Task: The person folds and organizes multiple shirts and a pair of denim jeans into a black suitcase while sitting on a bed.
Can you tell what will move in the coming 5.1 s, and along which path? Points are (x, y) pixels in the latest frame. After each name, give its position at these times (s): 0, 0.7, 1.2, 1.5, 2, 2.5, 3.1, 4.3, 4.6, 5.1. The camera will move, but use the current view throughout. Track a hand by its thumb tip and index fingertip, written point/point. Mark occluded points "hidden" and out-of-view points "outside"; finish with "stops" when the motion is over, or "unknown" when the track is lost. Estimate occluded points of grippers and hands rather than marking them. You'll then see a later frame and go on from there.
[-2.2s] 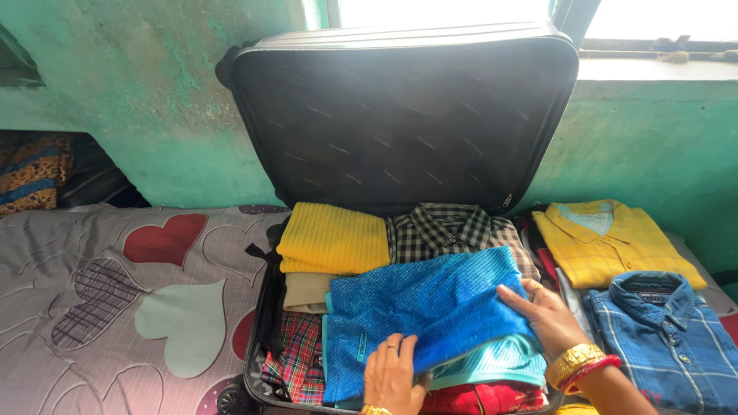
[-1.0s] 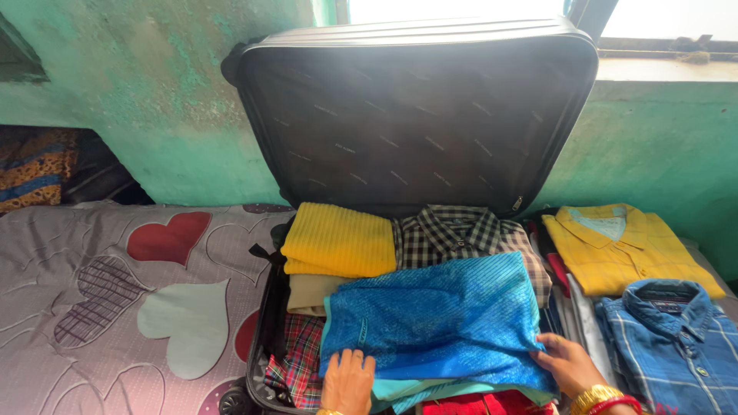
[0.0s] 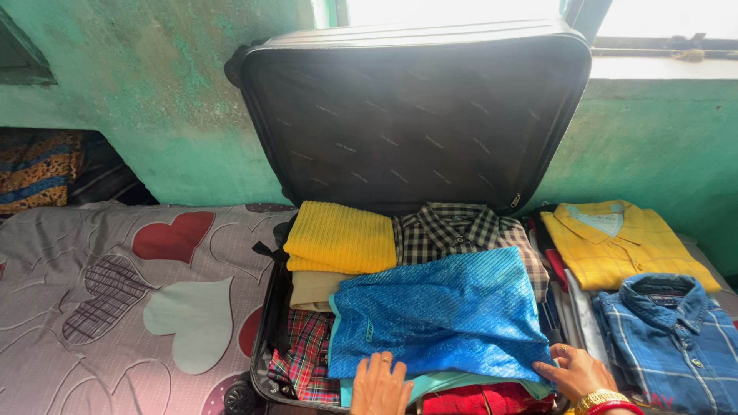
blue and turquoise sports jersey: (438, 323) (433, 326) (436, 321) (433, 322) (407, 314) (498, 284) (457, 268) (456, 251) (491, 264) (477, 263)
left hand: (411, 386)/(397, 369) (526, 388)/(515, 356) (520, 359)/(526, 340) (516, 342)/(517, 325) (490, 295)/(494, 279) (519, 212)/(516, 176) (460, 156)/(485, 111) (337, 80)/(358, 38) (320, 119)/(331, 84) (380, 132)/(389, 95)
right hand: (536, 365)/(554, 353) (534, 340)/(531, 344) (542, 342)/(522, 331) (520, 357)/(519, 324) (533, 336)/(547, 308) (522, 211)/(531, 180) (481, 199)/(501, 141) (621, 218)/(606, 202) (654, 192)/(638, 174) (621, 191)/(612, 187)

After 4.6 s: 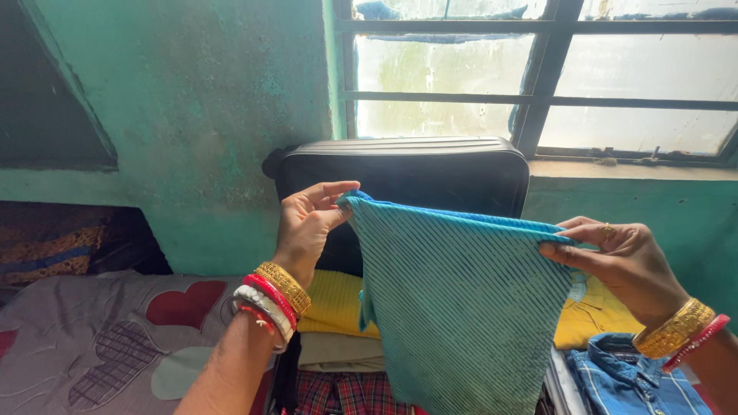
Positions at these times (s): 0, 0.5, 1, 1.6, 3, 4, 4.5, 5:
blue and turquoise sports jersey: (459, 302) (451, 303) (435, 313) (437, 319) (416, 323) (440, 310) (446, 309) (443, 304)
left hand: (350, 205)/(358, 185) (387, 214)/(393, 193) (437, 230)/(441, 202) (446, 263)/(429, 233) (359, 241)/(368, 231) (432, 349)/(439, 348) (451, 372)/(435, 336) (383, 304)/(419, 314)
right hand: (560, 256)/(551, 245) (545, 256)/(542, 254) (453, 275)/(454, 229) (443, 246)/(436, 234) (461, 311)/(477, 310) (459, 275)/(445, 260) (476, 239)/(458, 232) (501, 232)/(486, 226)

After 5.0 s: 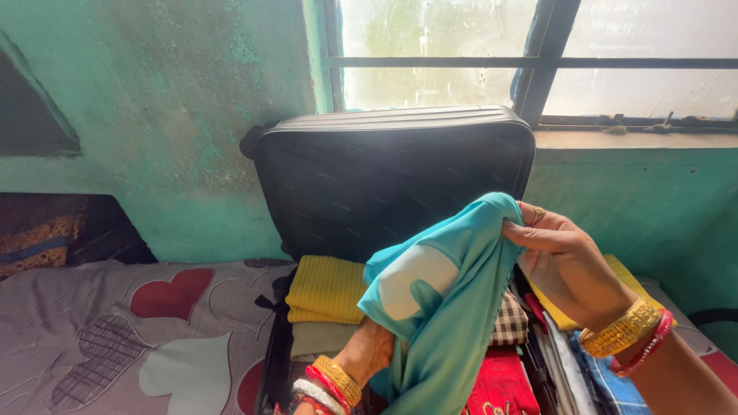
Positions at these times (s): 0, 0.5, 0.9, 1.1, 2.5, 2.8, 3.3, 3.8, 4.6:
blue and turquoise sports jersey: (444, 300) (418, 308) (405, 311) (401, 297) (414, 317) (415, 320) (425, 311) (430, 296) (430, 278)
left hand: (378, 300)/(418, 306) (341, 260)/(368, 262) (325, 223)/(342, 210) (308, 197)/(330, 214) (319, 226)/(319, 223) (341, 247)/(337, 218) (333, 238)/(345, 231) (332, 202)/(344, 188) (339, 200)/(352, 193)
right hand: (512, 220)/(493, 213) (508, 236)/(496, 231) (497, 264)/(486, 240) (497, 243)/(498, 228) (519, 230)/(511, 226) (519, 249)/(510, 219) (524, 235)/(523, 219) (545, 214)/(546, 196) (547, 210)/(531, 191)

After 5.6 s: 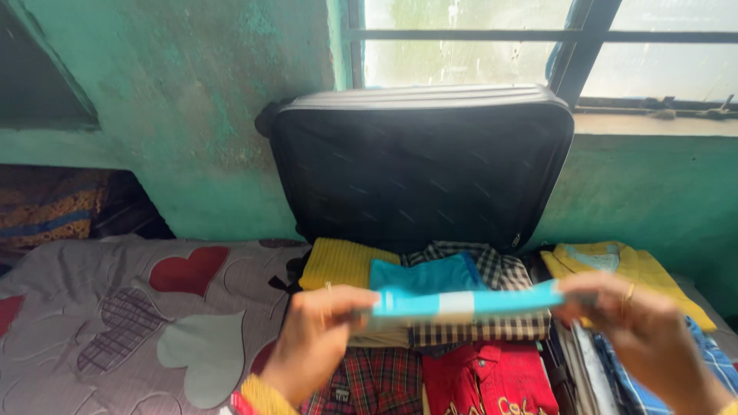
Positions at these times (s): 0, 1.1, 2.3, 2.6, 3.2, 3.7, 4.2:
blue and turquoise sports jersey: (444, 294) (435, 367) (434, 359) (433, 366) (435, 362) (423, 360) (427, 359)
left hand: (356, 322)/(374, 301) (365, 344)/(365, 337) (435, 377)/(404, 337) (417, 385)/(389, 346) (436, 413)/(414, 368) outside/(448, 354) (431, 375)/(436, 332)
right hand: (577, 310)/(563, 287) (482, 318)/(482, 312) (453, 354)/(474, 315) (468, 362)/(493, 330) (479, 377)/(482, 386) (469, 359)/(455, 366) (467, 363)/(450, 356)

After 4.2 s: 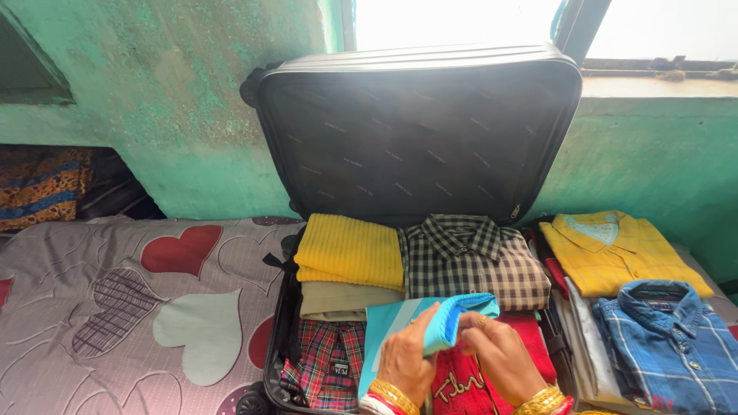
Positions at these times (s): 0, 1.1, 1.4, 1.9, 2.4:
blue and turquoise sports jersey: (427, 329) (451, 327) (456, 332) (459, 333) (467, 337)
left hand: (431, 344)/(437, 302) (453, 307)/(452, 297) (456, 305)/(446, 287) (452, 300)/(451, 293) (461, 310)/(451, 292)
right hand: (467, 331)/(450, 326) (450, 318)/(454, 295) (464, 306)/(460, 286) (470, 309)/(459, 281) (476, 304)/(470, 281)

